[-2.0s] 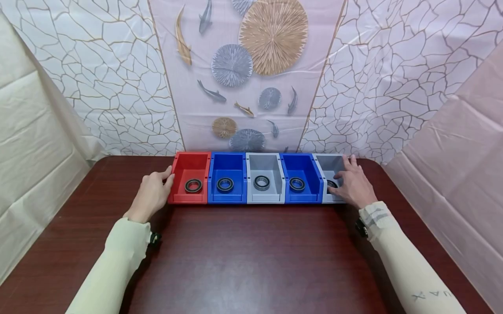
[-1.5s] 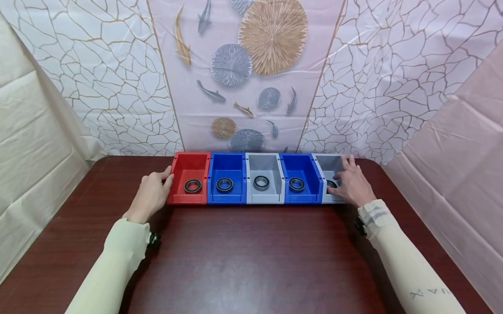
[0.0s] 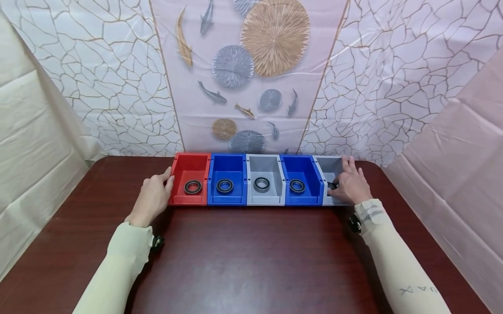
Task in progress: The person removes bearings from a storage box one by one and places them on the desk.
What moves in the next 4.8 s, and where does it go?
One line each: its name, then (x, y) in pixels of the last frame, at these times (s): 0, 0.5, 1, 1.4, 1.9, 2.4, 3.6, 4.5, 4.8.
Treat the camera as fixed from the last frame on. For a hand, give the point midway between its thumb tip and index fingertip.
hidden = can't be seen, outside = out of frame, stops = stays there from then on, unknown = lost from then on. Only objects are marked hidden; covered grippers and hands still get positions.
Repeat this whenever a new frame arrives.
black and silver ball bearing: (332, 188) (332, 186) (333, 186) (334, 185) (336, 185) (337, 184) (340, 192) (339, 204) (338, 207)
right hand: (335, 188) (335, 188) (335, 186) (338, 185) (339, 185) (340, 185) (343, 194) (342, 206) (340, 207)

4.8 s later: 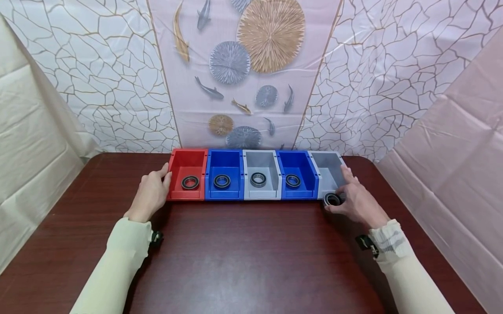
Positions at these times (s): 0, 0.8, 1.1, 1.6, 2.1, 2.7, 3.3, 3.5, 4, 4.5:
black and silver ball bearing: (332, 201) (332, 209) (332, 213) stops
right hand: (334, 201) (334, 211) (334, 214) (334, 217) (334, 217) (333, 215) (332, 206) (332, 203) (330, 201) (330, 196)

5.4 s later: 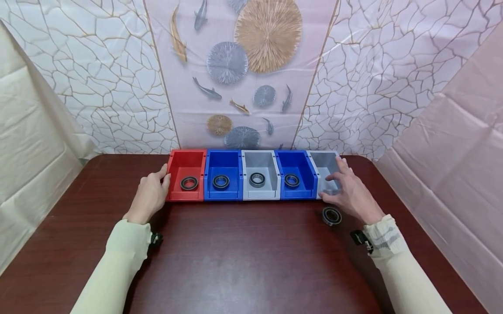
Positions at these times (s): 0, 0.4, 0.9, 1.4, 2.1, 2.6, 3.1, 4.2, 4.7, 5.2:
right hand: (328, 187) (324, 183) (323, 180) (318, 178) (314, 177) (312, 174) (309, 174) (304, 174) stops

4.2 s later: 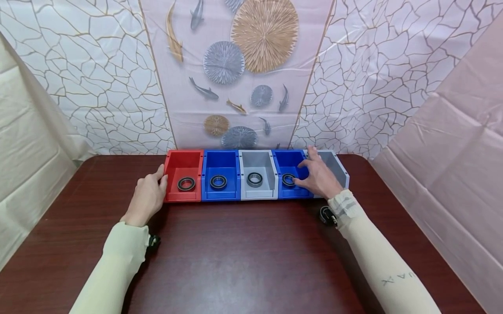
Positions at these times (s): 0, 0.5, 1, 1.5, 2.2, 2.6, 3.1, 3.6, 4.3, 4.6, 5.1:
right hand: (301, 174) (298, 174) (297, 174) (296, 175) (294, 178) (294, 178) (294, 179) (295, 183) stops

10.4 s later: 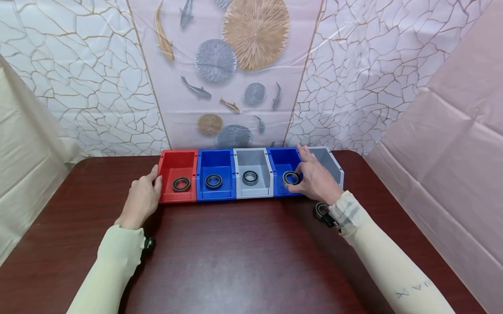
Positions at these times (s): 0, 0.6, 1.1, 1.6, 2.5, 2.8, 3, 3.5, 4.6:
black and silver ball bearing: (291, 179) (292, 185) (294, 192) (291, 197) (292, 206) (292, 208) stops
right hand: (296, 181) (298, 187) (298, 194) (295, 199) (296, 208) (298, 212) (298, 213) (297, 214) (295, 211)

